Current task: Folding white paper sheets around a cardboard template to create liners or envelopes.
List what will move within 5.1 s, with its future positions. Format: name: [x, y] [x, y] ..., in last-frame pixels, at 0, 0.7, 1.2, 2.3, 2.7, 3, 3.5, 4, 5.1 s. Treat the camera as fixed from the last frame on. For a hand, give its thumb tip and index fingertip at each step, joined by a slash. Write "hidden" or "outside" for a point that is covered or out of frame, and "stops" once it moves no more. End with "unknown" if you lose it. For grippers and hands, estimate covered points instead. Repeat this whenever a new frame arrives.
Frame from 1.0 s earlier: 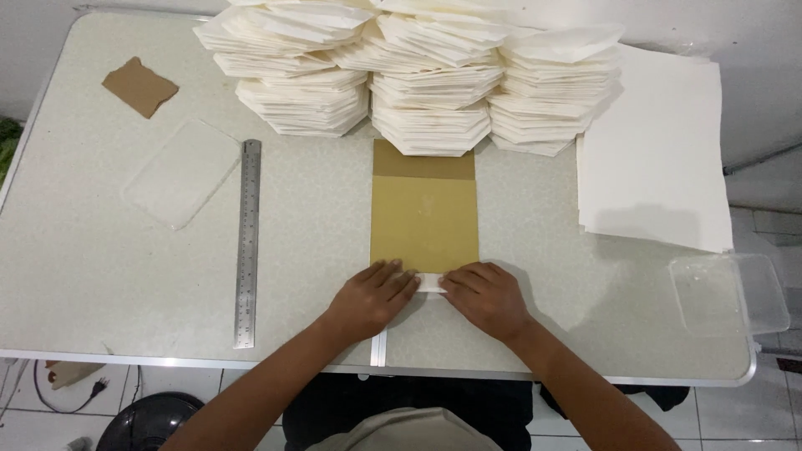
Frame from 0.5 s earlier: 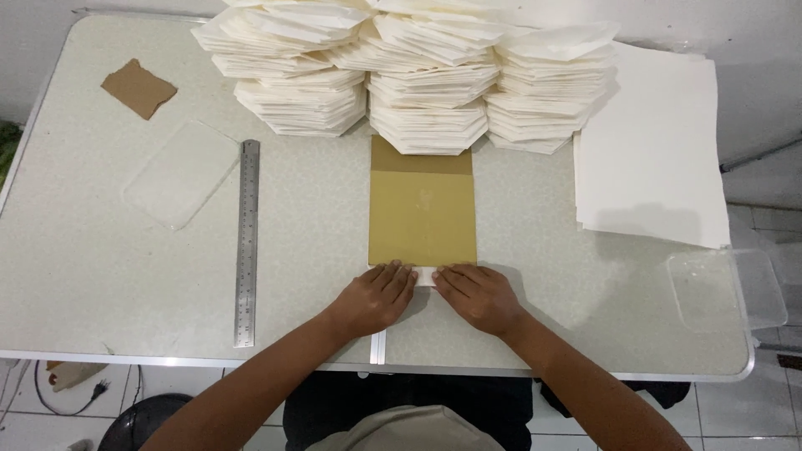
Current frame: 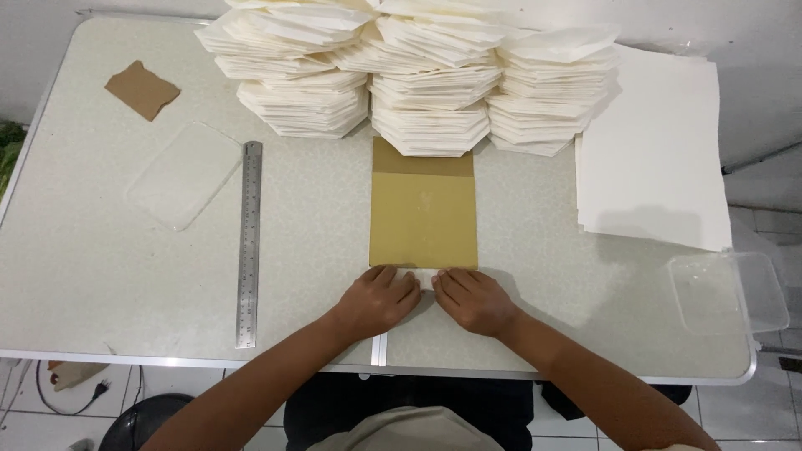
mustard-yellow cardboard template: [424, 207] [427, 213] [427, 213] [448, 230] [470, 253] [485, 235] [477, 253] [488, 248] [481, 288]
folded white paper liner: [425, 278] [425, 286] [425, 287] [417, 294] [425, 315] [414, 274] [389, 258] [381, 251] [480, 280]
left hand: [411, 295]/[415, 286] [416, 327]/[410, 310] [403, 288]/[395, 287] [405, 300]/[399, 228] [403, 302]/[409, 230] [404, 266]/[393, 236] [387, 261]/[380, 284] [356, 250]/[354, 268] [428, 255]/[417, 260]
right hand: [434, 288]/[433, 282] [434, 325]/[433, 302] [447, 294]/[463, 297] [437, 290]/[438, 238] [478, 240]/[508, 168] [513, 212]/[529, 197] [516, 230]/[525, 221] [525, 227]/[532, 220] [547, 271]/[566, 253]

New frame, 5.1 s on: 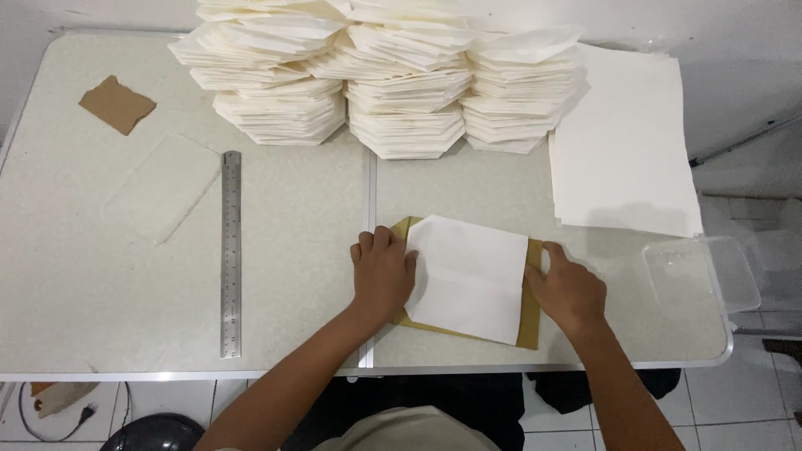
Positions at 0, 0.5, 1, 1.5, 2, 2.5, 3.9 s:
left hand: [412, 255]/[401, 261] [408, 266]/[398, 238] [443, 343]/[414, 272] [422, 298]/[409, 257] [393, 265]/[412, 232] [396, 265]/[411, 230] [408, 267]/[407, 229]
right hand: [529, 266]/[546, 248] [421, 298]/[410, 257] [407, 290]/[407, 238] [419, 259]/[430, 217] [416, 276]/[420, 234] [406, 329]/[400, 281] [434, 241]/[419, 219]

